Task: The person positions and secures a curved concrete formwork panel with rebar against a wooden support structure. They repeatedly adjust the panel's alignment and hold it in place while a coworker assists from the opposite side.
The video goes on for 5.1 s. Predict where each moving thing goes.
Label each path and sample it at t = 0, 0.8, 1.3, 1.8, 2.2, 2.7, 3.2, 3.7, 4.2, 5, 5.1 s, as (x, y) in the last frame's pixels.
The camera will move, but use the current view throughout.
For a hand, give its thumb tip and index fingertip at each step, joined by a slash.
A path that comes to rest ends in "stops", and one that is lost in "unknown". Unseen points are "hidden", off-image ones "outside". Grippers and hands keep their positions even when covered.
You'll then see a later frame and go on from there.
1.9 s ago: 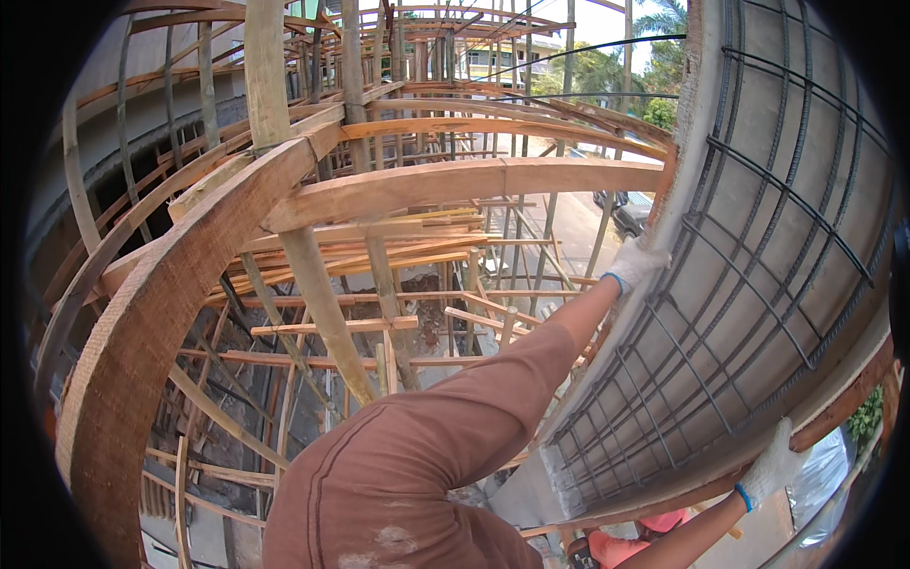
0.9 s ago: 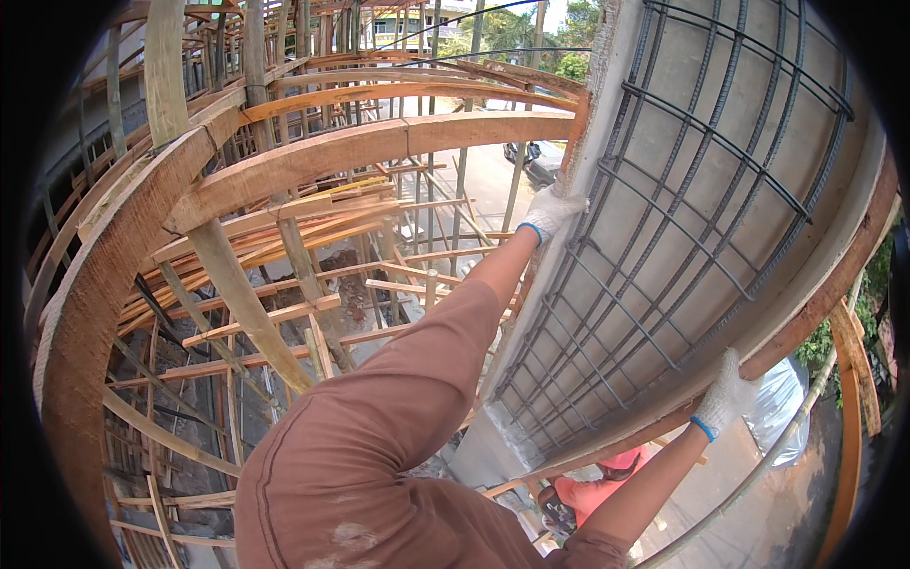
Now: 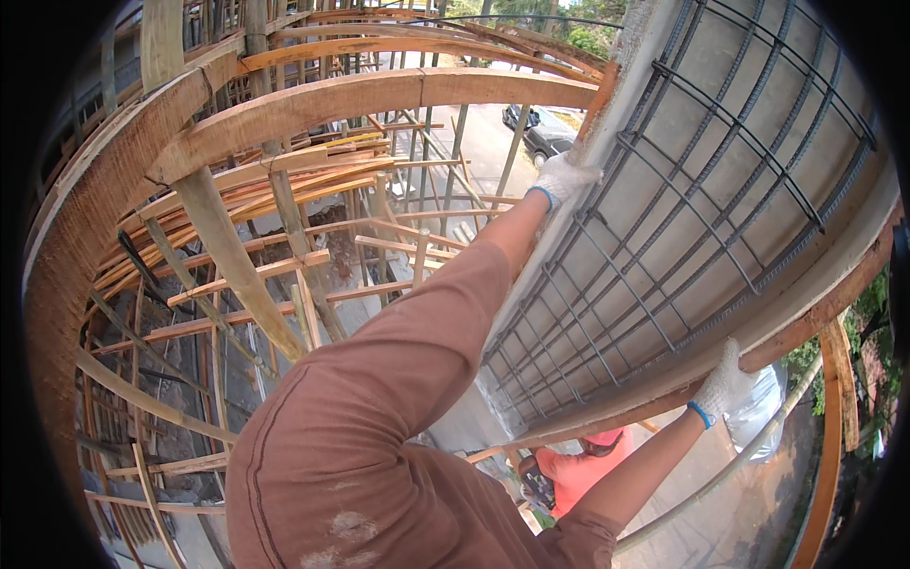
wood-framed column formwork panel: (685, 228) (675, 245) (674, 244) (673, 245) (677, 250) (660, 265) (664, 260) (662, 263) (663, 267) (617, 320) (619, 319)
left hand: (600, 173)/(585, 163) (605, 176)/(590, 168) (606, 173)/(588, 166) (604, 173)/(590, 167) (605, 172)/(590, 163) (599, 171)/(593, 165) (599, 172)/(590, 164) (599, 172)/(591, 164) (604, 173)/(597, 168) (585, 156)/(584, 151) (587, 157)/(582, 151)

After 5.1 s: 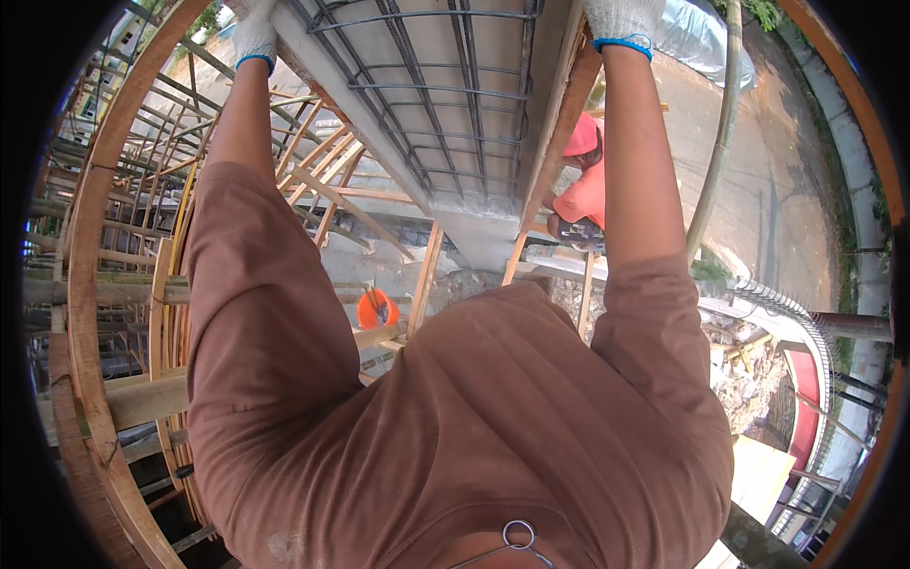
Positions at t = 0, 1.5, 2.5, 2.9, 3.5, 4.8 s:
wood-framed column formwork panel: (448, 50) (426, 16) outside outside outside outside

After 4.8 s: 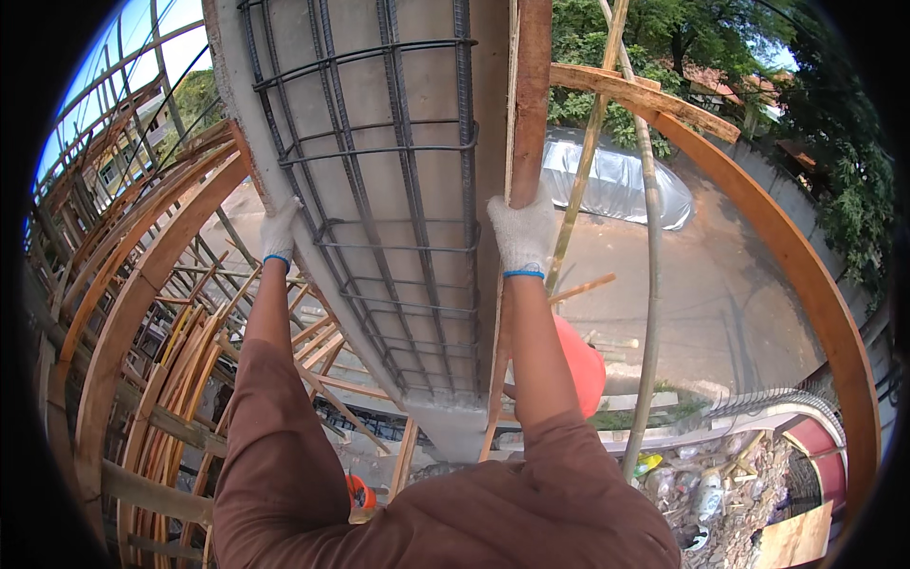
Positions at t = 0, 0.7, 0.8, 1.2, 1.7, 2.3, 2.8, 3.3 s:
wood-framed column formwork panel: (395, 185) (395, 186) (396, 188) (399, 210) (396, 174) (389, 191) (388, 194) (401, 221)
right hand: (504, 199)/(520, 187) (504, 198)/(521, 187) (504, 199)/(521, 187) (499, 198)/(524, 182) (514, 188)/(541, 180) (504, 191)/(532, 188) (506, 189)/(533, 182) (513, 187)/(545, 178)

